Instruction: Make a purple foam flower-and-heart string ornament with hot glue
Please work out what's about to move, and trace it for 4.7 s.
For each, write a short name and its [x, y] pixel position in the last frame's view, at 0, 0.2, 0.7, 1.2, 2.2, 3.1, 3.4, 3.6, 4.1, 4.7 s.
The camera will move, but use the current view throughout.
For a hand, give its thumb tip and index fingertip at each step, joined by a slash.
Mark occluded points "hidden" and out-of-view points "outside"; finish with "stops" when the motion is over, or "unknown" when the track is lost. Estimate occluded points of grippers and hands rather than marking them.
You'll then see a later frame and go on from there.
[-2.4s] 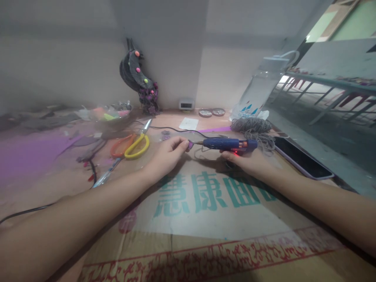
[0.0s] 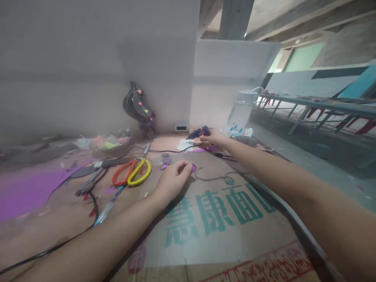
purple foam heart: [194, 168] [193, 168] [191, 166] [192, 166] [194, 169] [199, 174] stops
grey yarn strand: [205, 179] [205, 179] [199, 174] [205, 187] [205, 178] stops
left hand: [192, 165]/[193, 172] [192, 164]/[192, 171] [190, 163]/[191, 170] [191, 163]/[191, 170] [193, 166]/[193, 173] [199, 171]/[197, 178] stops
right hand: [199, 138]/[201, 136] [202, 139]/[205, 137] [203, 184]/[202, 182] [213, 179]/[214, 175] [208, 176]/[201, 174] [206, 175]/[206, 177] [208, 177]/[205, 174] [209, 178]/[207, 180] stops

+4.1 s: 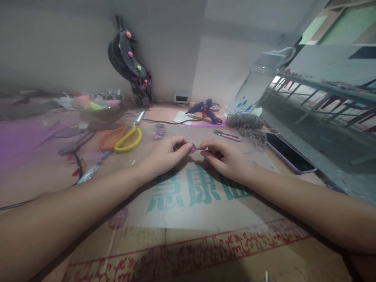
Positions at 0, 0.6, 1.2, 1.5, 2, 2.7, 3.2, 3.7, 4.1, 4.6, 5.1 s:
purple foam heart: [193, 148] [194, 148] [194, 148] [195, 150] [198, 155] [196, 151] [195, 153] [195, 151] stops
grey yarn strand: [200, 150] [199, 150] [200, 151] [201, 152] [202, 155] [206, 158] [205, 157] [210, 151] [206, 161] [203, 155] [203, 155]
pink thread snips: [227, 136] [227, 136] [227, 136] [227, 136] [227, 136] [225, 134] [225, 134] [245, 101] [246, 103] [215, 142] [210, 149]
left hand: [193, 145]/[191, 154] [194, 145]/[191, 154] [194, 145]/[191, 154] [195, 147]/[193, 153] [198, 157]/[196, 159] [196, 152]/[194, 154] [195, 154]/[195, 154] [196, 152]/[194, 153] stops
right hand: [202, 153]/[197, 151] [203, 152]/[200, 154] [201, 155]/[199, 145] [198, 158]/[195, 148] [203, 154]/[196, 154] [226, 132]/[224, 128] [226, 135]/[224, 135] [245, 107]/[238, 105] [243, 104]/[237, 106] [219, 141]/[209, 137] [213, 154]/[200, 144]

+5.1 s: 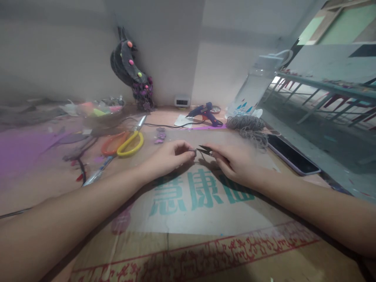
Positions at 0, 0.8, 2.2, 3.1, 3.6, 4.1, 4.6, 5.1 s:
purple foam heart: [195, 153] [195, 153] [195, 156] [199, 159] [199, 162] [200, 162] [198, 158] [198, 158]
pink thread snips: [210, 152] [210, 152] [222, 154] [222, 163] [217, 168] [218, 164] [219, 170] [219, 169]
left hand: [196, 154]/[193, 156] [196, 155]/[194, 157] [196, 156]/[195, 157] [199, 161]/[199, 162] [199, 163]/[199, 165] [198, 160]/[200, 163] [197, 158]/[198, 162] [197, 157]/[197, 162]
right hand: [213, 157]/[201, 147] [214, 156]/[201, 147] [205, 157]/[203, 148] [207, 159]/[203, 159] [204, 162]/[202, 163] [204, 162]/[201, 161] stops

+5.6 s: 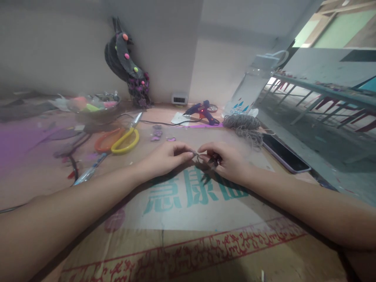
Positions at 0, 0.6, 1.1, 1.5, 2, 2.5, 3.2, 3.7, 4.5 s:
purple foam heart: [194, 155] [195, 159] [193, 152] [192, 153] [195, 158] [194, 159] [198, 160] [197, 162] [197, 166]
pink thread snips: [216, 161] [212, 165] [214, 157] [221, 155] stops
left hand: [193, 155]/[196, 158] [195, 157]/[196, 162] [193, 151]/[192, 155] [194, 154]/[195, 154] [197, 159]/[195, 162] [194, 158]/[198, 160] [197, 162]/[197, 162] [197, 163]/[196, 166] [195, 162]/[196, 163]
right hand: [202, 157]/[198, 155] [200, 160]/[198, 159] [200, 157]/[199, 158] [205, 150]/[199, 151] [204, 153]/[197, 154] stops

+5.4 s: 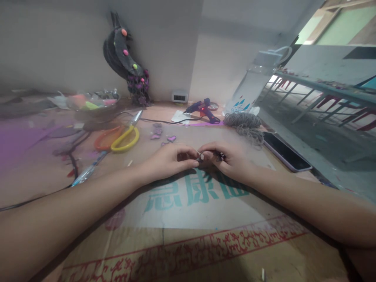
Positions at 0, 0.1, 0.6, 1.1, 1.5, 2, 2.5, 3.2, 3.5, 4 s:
grey yarn strand: [200, 154] [200, 154] [200, 155] [200, 154] [200, 155] [199, 154] [200, 153] [196, 144] [199, 142] [203, 143]
pink thread snips: [221, 157] [221, 157] [220, 157] [221, 158] [221, 157] [221, 155] [222, 152] [218, 145] [225, 137] [226, 138]
left hand: [199, 164]/[198, 163] [199, 164]/[198, 164] [198, 161]/[197, 164] [197, 160]/[200, 159] [197, 159]/[200, 162] [195, 162]/[197, 164] [196, 156]/[198, 159] [185, 148]/[183, 150] [190, 147]/[186, 150] [192, 148]/[189, 153]
right hand: [205, 154]/[197, 155] [204, 154]/[197, 155] [205, 155]/[197, 155] [205, 155]/[197, 154] [205, 155]/[197, 155] [206, 151]/[198, 152] [206, 148]/[199, 149] [207, 144]/[200, 143] [213, 138]/[211, 143] [218, 139]/[214, 143]

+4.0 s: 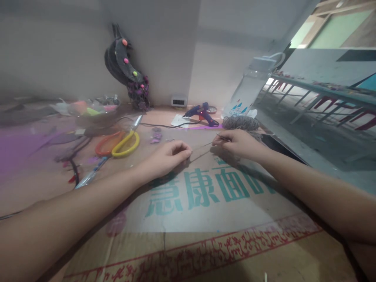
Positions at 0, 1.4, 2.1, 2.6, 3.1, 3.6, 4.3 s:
grey yarn strand: [202, 146] [202, 146] [207, 161] [206, 151] [204, 153] [200, 151] [197, 152]
pink thread snips: [225, 141] [223, 142] [232, 159] [229, 146] [221, 150] [223, 149] [220, 151]
left hand: [192, 152]/[189, 156] [193, 154]/[194, 151] [201, 163]/[204, 152] [199, 148]/[207, 165] [204, 159]/[207, 165] [169, 132]/[171, 133] [159, 135]/[159, 135]
right hand: [217, 142]/[213, 146] [214, 139]/[211, 142] [215, 154]/[208, 156] [215, 141]/[209, 144] [209, 145]/[204, 148] [209, 144]/[206, 148] [207, 148]/[204, 151]

